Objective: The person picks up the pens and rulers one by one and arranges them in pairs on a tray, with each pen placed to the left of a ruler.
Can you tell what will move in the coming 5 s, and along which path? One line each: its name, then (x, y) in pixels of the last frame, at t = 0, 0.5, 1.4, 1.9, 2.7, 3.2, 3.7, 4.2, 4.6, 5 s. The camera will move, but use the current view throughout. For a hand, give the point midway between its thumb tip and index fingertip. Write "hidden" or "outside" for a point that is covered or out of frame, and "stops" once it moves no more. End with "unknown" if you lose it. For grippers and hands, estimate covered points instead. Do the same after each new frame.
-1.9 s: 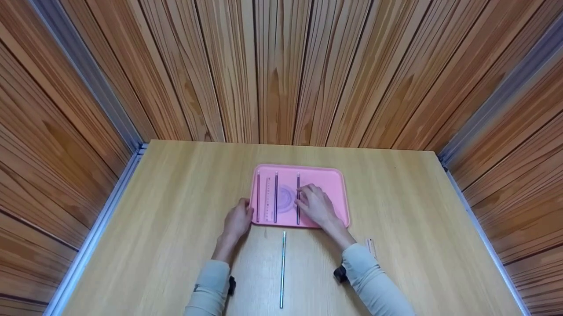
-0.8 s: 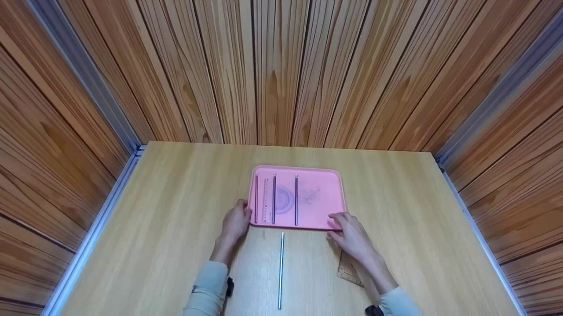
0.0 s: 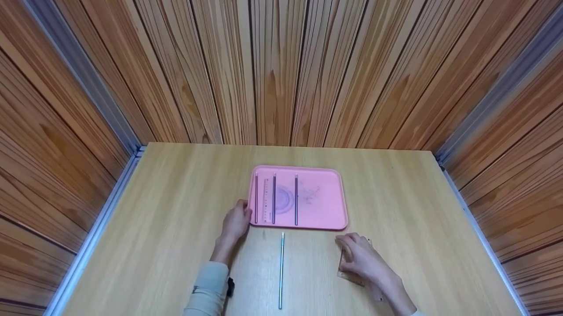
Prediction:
clear triangular set square: (347, 271) (347, 271) (343, 267) (339, 260) (328, 241) (324, 230) (321, 217) (314, 209) (309, 206) (307, 206)
right hand: (342, 252) (340, 258) (341, 248) (339, 244) (328, 227) (327, 217) (322, 205) (316, 198) (312, 197) (310, 195)

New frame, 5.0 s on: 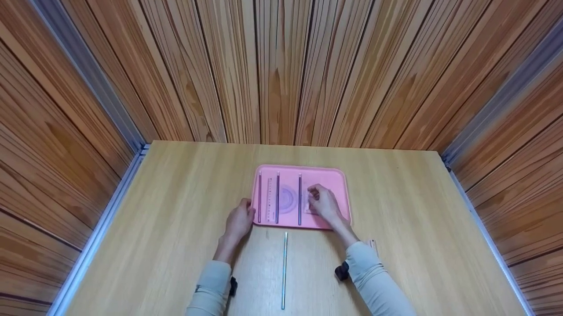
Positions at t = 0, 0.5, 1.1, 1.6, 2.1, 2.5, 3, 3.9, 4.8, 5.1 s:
right hand: (313, 195) (312, 196) (313, 198) (305, 212) (302, 223) (297, 231) (287, 244) (284, 262) (285, 259) (287, 255)

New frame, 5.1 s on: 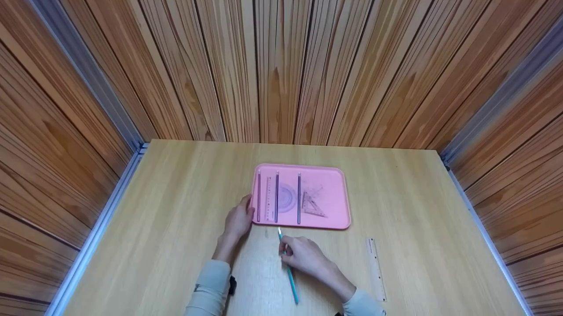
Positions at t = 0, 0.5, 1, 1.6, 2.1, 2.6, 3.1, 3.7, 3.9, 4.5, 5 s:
teal pencil: (289, 267) (300, 248) (309, 237) (317, 223) (322, 210) (326, 203) stops
right hand: (286, 254) (299, 237) (308, 227) (316, 216) (323, 207) (328, 198) (328, 197) (327, 200) (327, 201) (332, 203) (344, 211)

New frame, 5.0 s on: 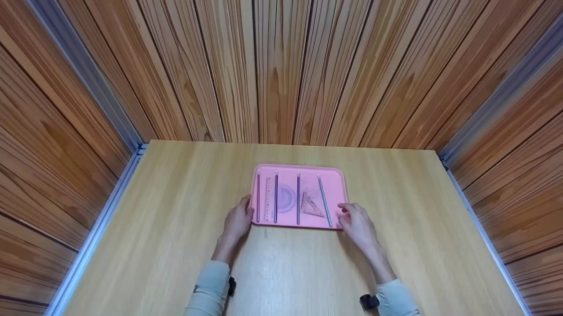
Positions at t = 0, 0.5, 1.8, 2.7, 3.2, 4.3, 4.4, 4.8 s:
clear straight ruler: (375, 248) (375, 248) (375, 248) (373, 276) (372, 274) (369, 261) (368, 258) (364, 245)
right hand: (343, 211) (361, 224) (368, 241) (366, 241) (366, 241) (364, 227) (364, 225) (359, 214)

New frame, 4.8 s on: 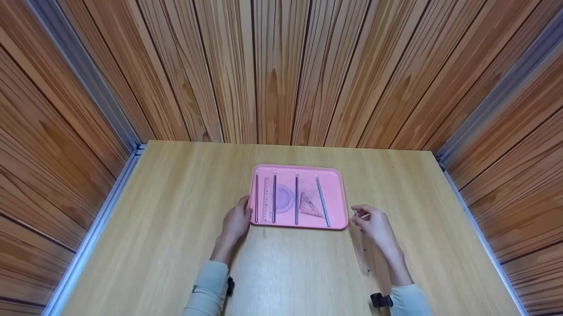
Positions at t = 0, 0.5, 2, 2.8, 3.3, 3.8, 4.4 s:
clear straight ruler: (362, 243) (357, 232) (337, 208) stops
right hand: (357, 214) (355, 203) (338, 183) (336, 186) stops

